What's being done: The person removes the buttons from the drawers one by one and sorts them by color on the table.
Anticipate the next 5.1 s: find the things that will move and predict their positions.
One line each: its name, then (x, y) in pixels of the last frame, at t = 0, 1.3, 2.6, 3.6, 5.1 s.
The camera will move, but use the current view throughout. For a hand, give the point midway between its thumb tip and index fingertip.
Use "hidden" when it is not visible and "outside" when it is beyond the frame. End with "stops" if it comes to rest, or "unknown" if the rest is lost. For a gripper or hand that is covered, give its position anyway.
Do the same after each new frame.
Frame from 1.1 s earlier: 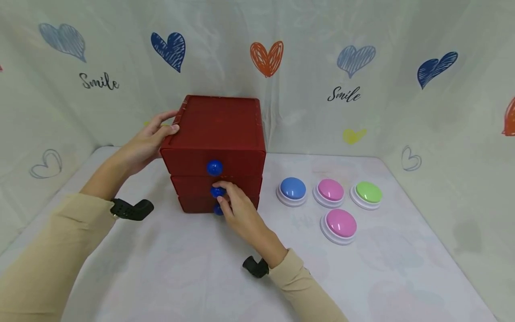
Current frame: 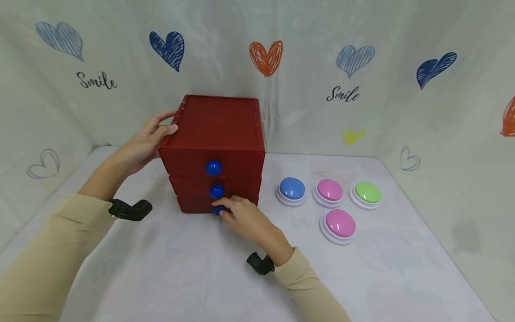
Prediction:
red drawer with blue knob: (215, 205) (216, 204) (216, 208) (215, 212) (215, 219)
right hand: (212, 212) (213, 211) (212, 219) (211, 224) (210, 238)

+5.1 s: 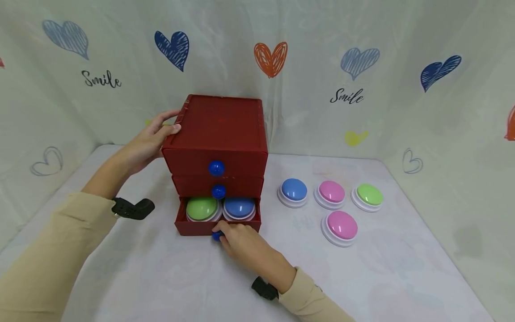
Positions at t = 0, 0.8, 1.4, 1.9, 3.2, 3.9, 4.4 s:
red drawer with blue knob: (218, 219) (217, 224) (217, 229) (216, 233) stops
blue button with white base: (239, 208) (239, 208) (239, 208) (239, 208) (239, 208) (239, 208) (239, 228)
right hand: (213, 238) (212, 249) (213, 258) (211, 266) (216, 264) (236, 234) (230, 233)

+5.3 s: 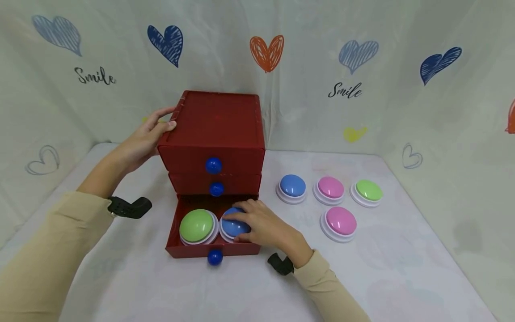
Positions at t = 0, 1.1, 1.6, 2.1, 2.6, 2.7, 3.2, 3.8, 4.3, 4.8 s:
blue button with white base: (236, 224) (234, 223) (237, 219) (251, 216) (257, 215) (258, 214) (270, 211) (284, 213) (290, 218) (294, 219)
right hand: (225, 232) (225, 230) (228, 226) (239, 222) (247, 219) (249, 220) (261, 215) (277, 215) (283, 220) (287, 222)

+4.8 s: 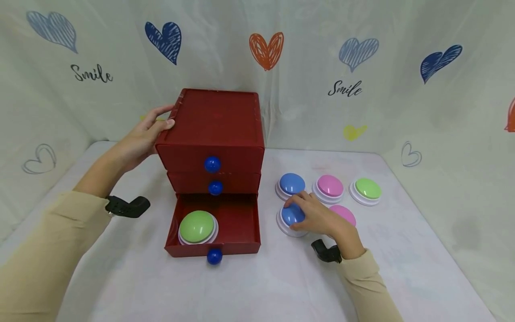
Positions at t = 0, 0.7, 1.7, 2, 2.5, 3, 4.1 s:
right hand: (287, 221) (290, 220) (289, 220) (283, 217) (250, 224) (219, 227) (190, 233)

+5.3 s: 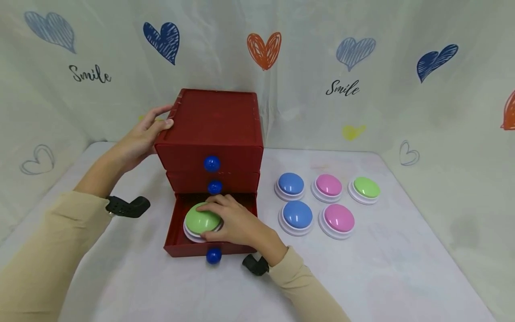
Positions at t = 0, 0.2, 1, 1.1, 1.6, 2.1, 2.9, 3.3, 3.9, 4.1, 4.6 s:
green button with white base: (203, 222) (205, 221) (230, 213) (236, 213) (276, 211) (311, 210) (346, 210) (358, 209) (373, 212) (376, 215) (381, 220)
right hand: (195, 225) (197, 225) (225, 218) (231, 217) (273, 215) (311, 212) (346, 211) (357, 209) (372, 211) (376, 213) (380, 218)

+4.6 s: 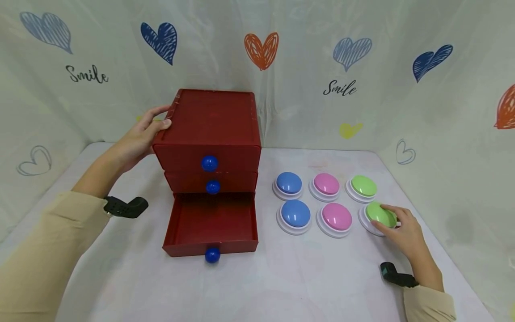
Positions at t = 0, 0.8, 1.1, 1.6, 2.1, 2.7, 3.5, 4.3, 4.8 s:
right hand: (378, 216) (377, 214) (370, 205) (319, 204) (240, 253) (204, 273) (203, 263) (203, 260) (204, 254)

